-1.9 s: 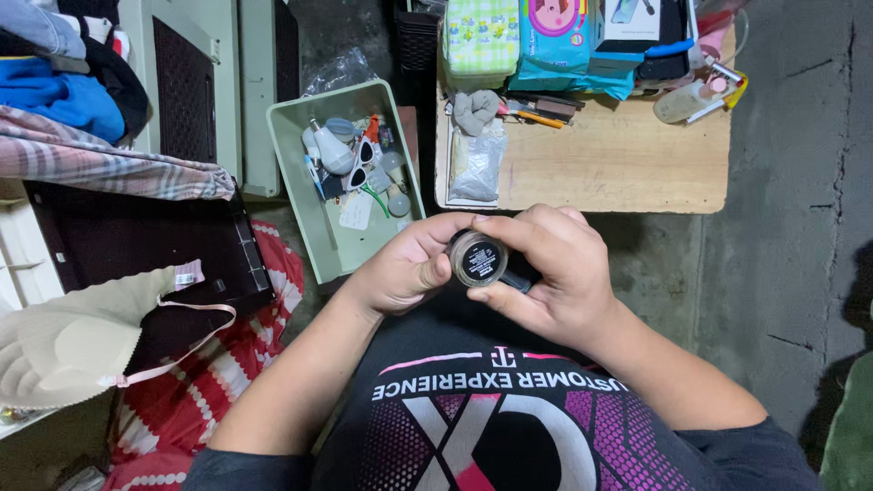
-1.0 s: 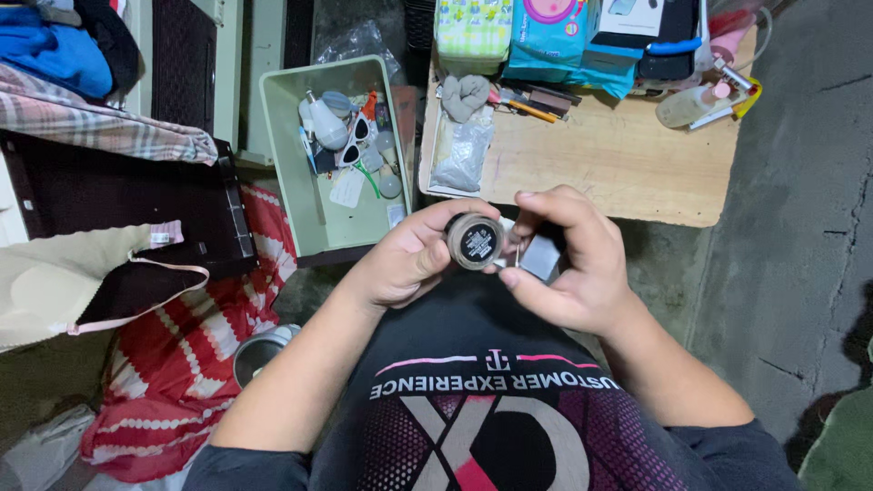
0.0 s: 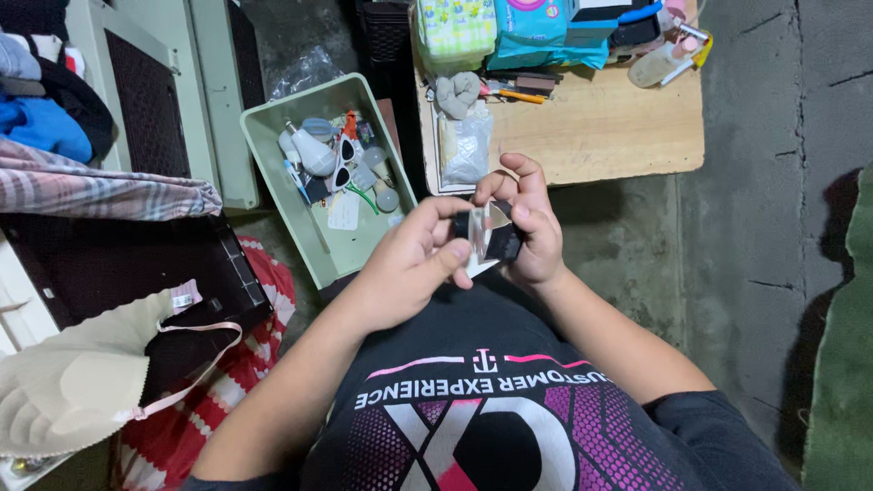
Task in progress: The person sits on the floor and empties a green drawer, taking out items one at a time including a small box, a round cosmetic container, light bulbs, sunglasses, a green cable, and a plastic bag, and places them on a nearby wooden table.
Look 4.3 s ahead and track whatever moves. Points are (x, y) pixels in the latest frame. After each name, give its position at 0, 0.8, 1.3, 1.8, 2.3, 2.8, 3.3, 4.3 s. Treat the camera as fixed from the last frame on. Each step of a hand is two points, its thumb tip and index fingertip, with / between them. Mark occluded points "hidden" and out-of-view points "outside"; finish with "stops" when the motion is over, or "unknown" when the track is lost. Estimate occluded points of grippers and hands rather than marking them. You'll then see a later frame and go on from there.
round cosmetic jar with black lid: (472, 232) (508, 172) (527, 171) (529, 181) hidden hidden hidden hidden
small black cardboard box: (499, 237) (539, 171) (545, 177) (545, 185) (542, 183) (555, 185) (579, 187) (532, 192)
left hand: (470, 246)/(478, 214) (522, 197)/(514, 145) (532, 196)/(539, 146) (528, 207)/(532, 149) (529, 201)/(521, 180) (531, 215)/(514, 171) (555, 214)/(551, 176) (526, 214)/(534, 165)
right hand: (520, 209)/(503, 158) (556, 142)/(520, 95) (561, 139)/(513, 98) (568, 143)/(518, 108) (556, 158)/(546, 115) (571, 177)/(581, 116) (622, 184)/(585, 121) (526, 210)/(518, 175)

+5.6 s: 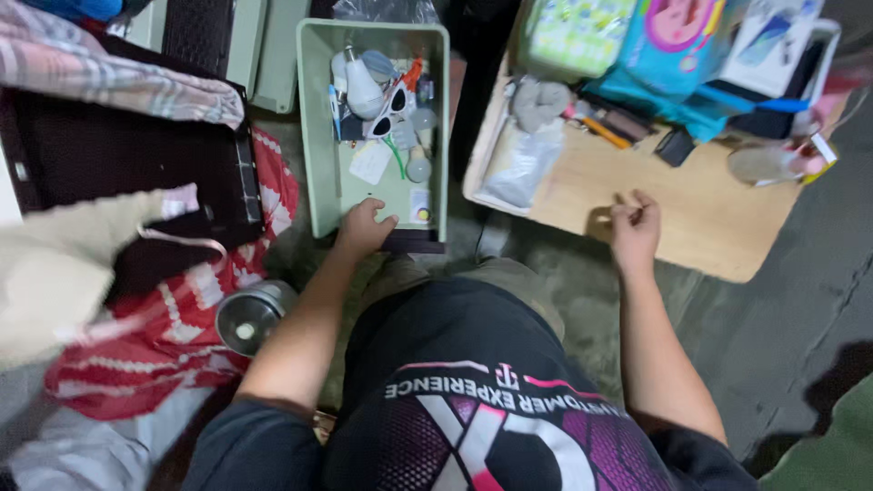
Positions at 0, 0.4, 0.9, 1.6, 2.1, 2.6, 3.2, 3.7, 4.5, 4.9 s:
white card with handwriting: (370, 161) (370, 161) (370, 161) (382, 166) (381, 167) (361, 182) (505, 241) (608, 211) (591, 181) (587, 172)
left hand: (398, 220)/(381, 204) (398, 209)/(381, 186) (400, 198)/(367, 175) (407, 201)/(371, 199) (398, 198)/(370, 193) (357, 197)/(354, 188) (457, 211)/(462, 201) (474, 215)/(469, 201) (449, 236)/(442, 222) (453, 235)/(446, 221)
right hand: (618, 203)/(635, 189) (458, 280)/(459, 262) (451, 299)/(456, 283) (455, 298)/(459, 282) (457, 296)/(461, 279) (455, 250)/(460, 233) (528, 246)/(528, 235) (593, 225)/(591, 219) (588, 193)/(596, 180) (592, 188)/(597, 178)

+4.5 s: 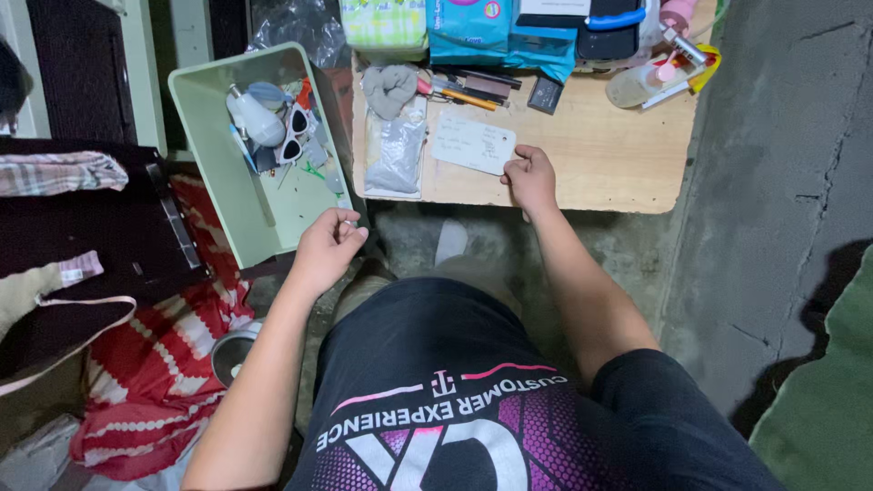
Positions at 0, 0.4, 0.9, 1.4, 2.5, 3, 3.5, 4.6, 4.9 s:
translucent ruler: hidden hidden hidden hidden (260, 177) (256, 164) (245, 181) (418, 196) (545, 147)
left hand: (363, 234)/(355, 221) (366, 231)/(359, 220) (327, 228)/(314, 231) (286, 234)/(280, 238) (335, 208)/(318, 204) (309, 206)/(307, 197) (256, 252)/(240, 221) (295, 240)/(285, 192) (324, 231)/(320, 195)
right hand: (506, 157)/(514, 142) (507, 151)/(514, 140) (508, 161)/(521, 140) (514, 194)/(520, 192) (385, 281)/(389, 271) (380, 275)/(384, 266) (364, 222)/(366, 210) (580, 135)/(597, 118) (650, 153)/(660, 149)

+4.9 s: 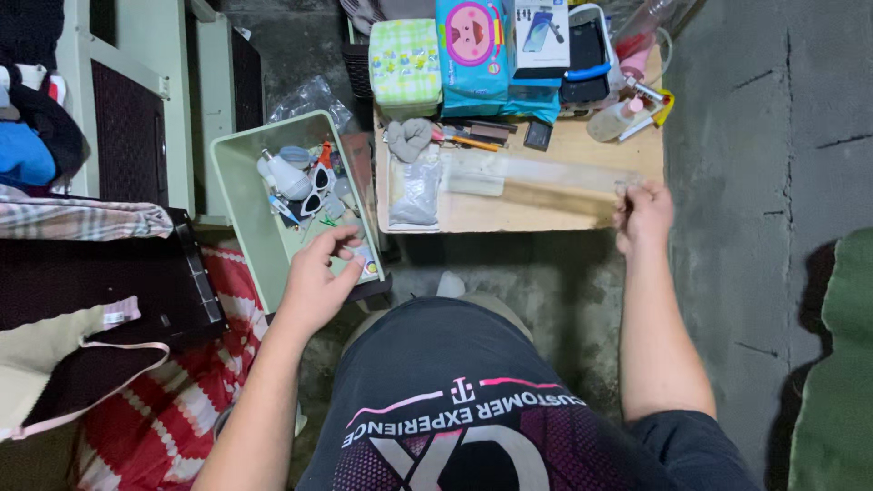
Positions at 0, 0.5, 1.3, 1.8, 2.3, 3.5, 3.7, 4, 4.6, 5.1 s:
translucent ruler: (546, 175) (513, 167) (508, 175) stops
blue and white digital thermometer: (282, 209) (282, 209) (282, 209) (282, 209) (282, 209) (385, 238) (429, 234) (458, 219) (476, 186) (474, 181)
left hand: (360, 260)/(356, 228) (369, 262)/(361, 237) (306, 273)/(309, 277) (305, 258)/(309, 260) (345, 241)/(338, 239) (350, 262)/(355, 258) (391, 255)/(396, 251) (419, 233)/(423, 228) (394, 256)/(386, 238) (357, 267)/(352, 254)
right hand: (631, 182)/(638, 179) (577, 178)/(578, 175) (582, 186)/(589, 184) (454, 249)/(458, 230) (386, 315)/(389, 296) (434, 236)/(429, 231) (467, 230)/(461, 225) (485, 218)/(481, 215) (490, 194)/(495, 187) (500, 193)/(502, 184)

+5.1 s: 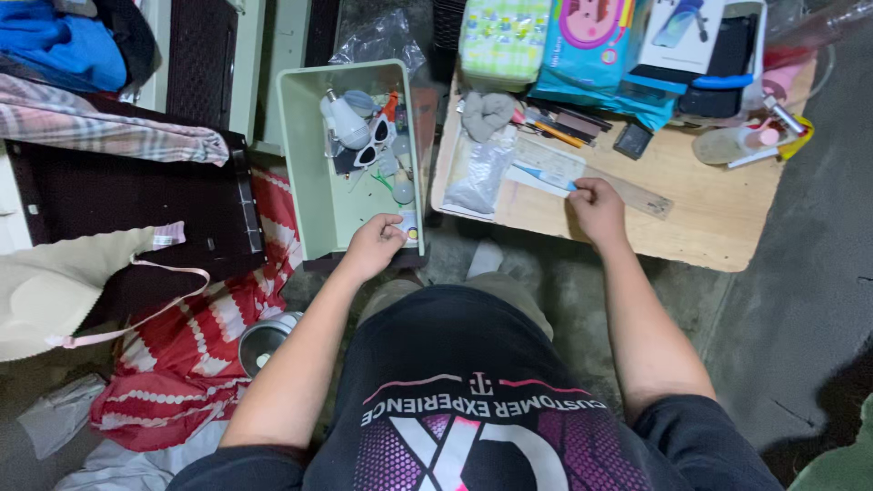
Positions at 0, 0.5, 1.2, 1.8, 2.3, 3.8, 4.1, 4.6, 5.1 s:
large white light bulb: (348, 124) (348, 124) (357, 131) (352, 176) (459, 228) (617, 169) (619, 171) (627, 169) (627, 169)
left hand: (403, 236)/(400, 220) (358, 191)/(351, 195) (387, 147)/(359, 146) (368, 191)/(364, 182) (462, 254)/(465, 212) (490, 252)/(484, 243) (487, 252)/(480, 243) (480, 236)/(473, 234) (393, 203)/(393, 200)
right hand: (571, 192)/(576, 181) (525, 234)/(528, 227) (425, 277)/(431, 265) (430, 280)/(435, 268) (461, 274)/(496, 221) (583, 200)/(641, 154) (585, 207)/(649, 162) (600, 217)/(663, 184) (490, 224)/(500, 189)

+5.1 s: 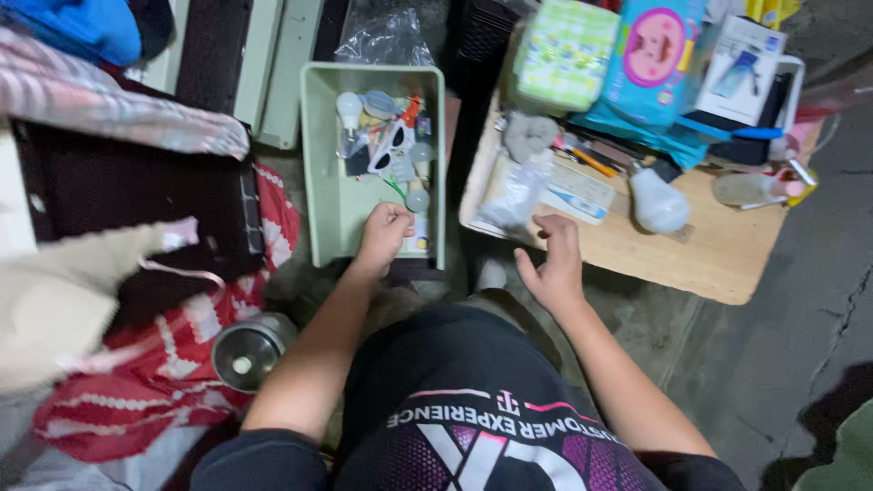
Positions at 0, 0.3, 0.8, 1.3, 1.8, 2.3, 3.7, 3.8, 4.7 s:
small white light bulb: (349, 109) (349, 109) (349, 109) (356, 124) (391, 150) (407, 201) (481, 307) (505, 317) (703, 235)
small flat pale yellow packet: (404, 172) (404, 172) (404, 172) (404, 172) (404, 172) (409, 178) outside outside hidden
left hand: (409, 216)/(408, 212) (379, 181)/(371, 169) (387, 168)/(375, 148) (386, 159)/(376, 147) (394, 162)/(390, 156) (415, 189)/(407, 177) outside outside (515, 270)/(508, 254)
right hand: (520, 250)/(537, 217) (453, 273)/(459, 241) (446, 310)/(453, 286) (449, 313)/(457, 289) (444, 308)/(456, 280) (411, 251)/(430, 234) (453, 327)/(466, 299) (473, 332)/(485, 304) (655, 229)/(684, 212)

